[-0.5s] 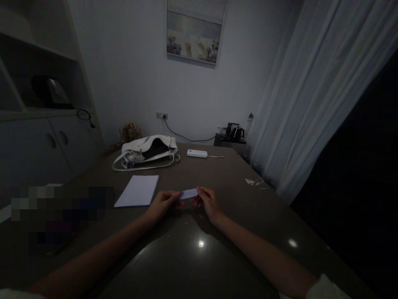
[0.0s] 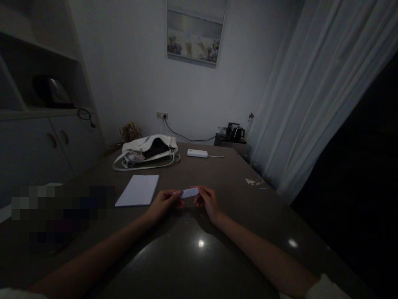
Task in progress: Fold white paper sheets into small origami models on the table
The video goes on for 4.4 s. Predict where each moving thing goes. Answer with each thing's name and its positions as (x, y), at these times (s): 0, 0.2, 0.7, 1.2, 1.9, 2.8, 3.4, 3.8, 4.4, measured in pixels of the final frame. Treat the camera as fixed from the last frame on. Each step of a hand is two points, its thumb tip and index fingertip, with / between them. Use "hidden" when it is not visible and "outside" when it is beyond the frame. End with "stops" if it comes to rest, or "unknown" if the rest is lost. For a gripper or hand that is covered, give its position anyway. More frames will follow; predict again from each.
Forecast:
white origami paper boat: (188, 194) (188, 193) (188, 194) (187, 193) (188, 195) (190, 197) (191, 201) (187, 196) (185, 200)
left hand: (185, 191)/(187, 198) (185, 191)/(187, 195) (187, 197)/(188, 197) (185, 195)/(186, 196) (187, 201)/(184, 203) (187, 203)/(182, 206) (188, 198)/(186, 201) (185, 193)/(183, 198) (186, 198)/(182, 204)
right hand: (200, 185)/(191, 189) (200, 185)/(191, 190) (201, 184)/(191, 190) (189, 196)/(189, 196) (186, 199)/(187, 199) (187, 202)/(190, 200) (185, 206)/(187, 209) (190, 193)/(188, 205) (191, 193)/(191, 208)

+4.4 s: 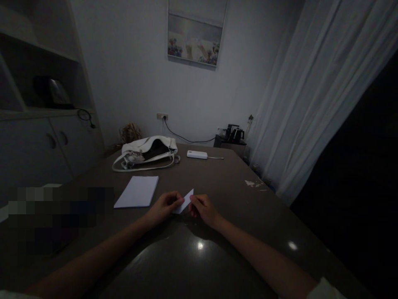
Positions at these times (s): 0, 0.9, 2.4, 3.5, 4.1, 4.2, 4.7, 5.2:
left hand: (185, 199)/(181, 206) (188, 204)/(185, 203) (188, 203)/(185, 202) (182, 198)/(186, 197) (182, 199)/(183, 197) (182, 199)/(184, 197) (181, 201)/(186, 195) (181, 201)/(185, 200)
right hand: (191, 195)/(190, 210) (189, 195)/(188, 195) (189, 198)/(186, 193) (192, 194)/(191, 190) (194, 192)/(189, 187) stops

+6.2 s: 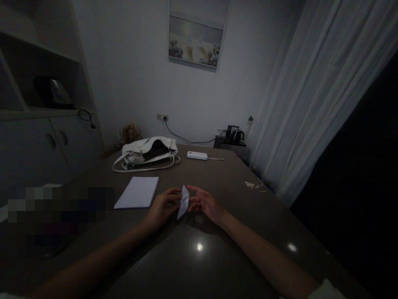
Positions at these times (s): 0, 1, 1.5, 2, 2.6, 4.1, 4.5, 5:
right hand: (197, 193)/(187, 187) (196, 193)/(187, 188) (196, 193)/(188, 188) (190, 200)/(187, 191) (187, 202)/(186, 193) (189, 200)/(187, 193) (191, 196)/(187, 192) (195, 192)/(189, 190)

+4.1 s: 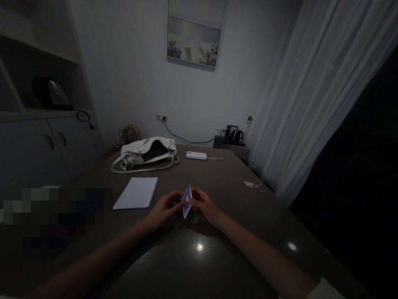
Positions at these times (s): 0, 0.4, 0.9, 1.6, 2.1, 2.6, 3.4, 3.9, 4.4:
white origami paper boat: (187, 201) (187, 199) (185, 201) (185, 199) (184, 194) (184, 193) (185, 192) (186, 196) (185, 200)
right hand: (188, 200)/(187, 193) (190, 196)/(187, 192) (194, 192)/(189, 190) (191, 200)/(188, 190) (191, 197)/(187, 189) stops

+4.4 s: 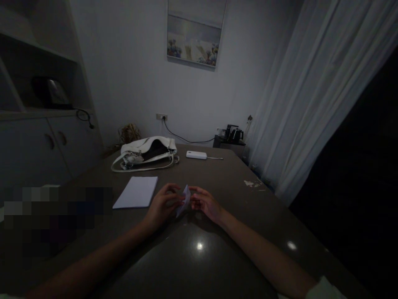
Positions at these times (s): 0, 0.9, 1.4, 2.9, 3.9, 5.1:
right hand: (194, 195)/(188, 189) (193, 195)/(188, 189) (194, 193)/(189, 190) (188, 201)/(185, 193) (188, 199)/(185, 193) (190, 195)/(186, 192)

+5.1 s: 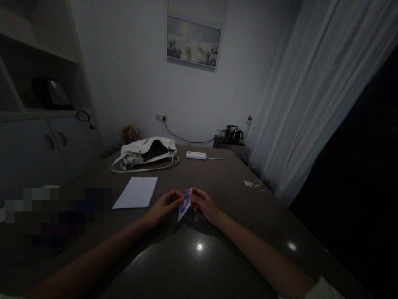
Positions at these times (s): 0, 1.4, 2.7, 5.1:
white origami paper boat: (185, 204) (231, 184) hidden (240, 188)
left hand: (186, 199)/(184, 201) (183, 196)/(185, 202) (184, 196)/(185, 201) (133, 212)/(144, 193)
right hand: (190, 195)/(186, 192) (239, 179)/(238, 180) unknown

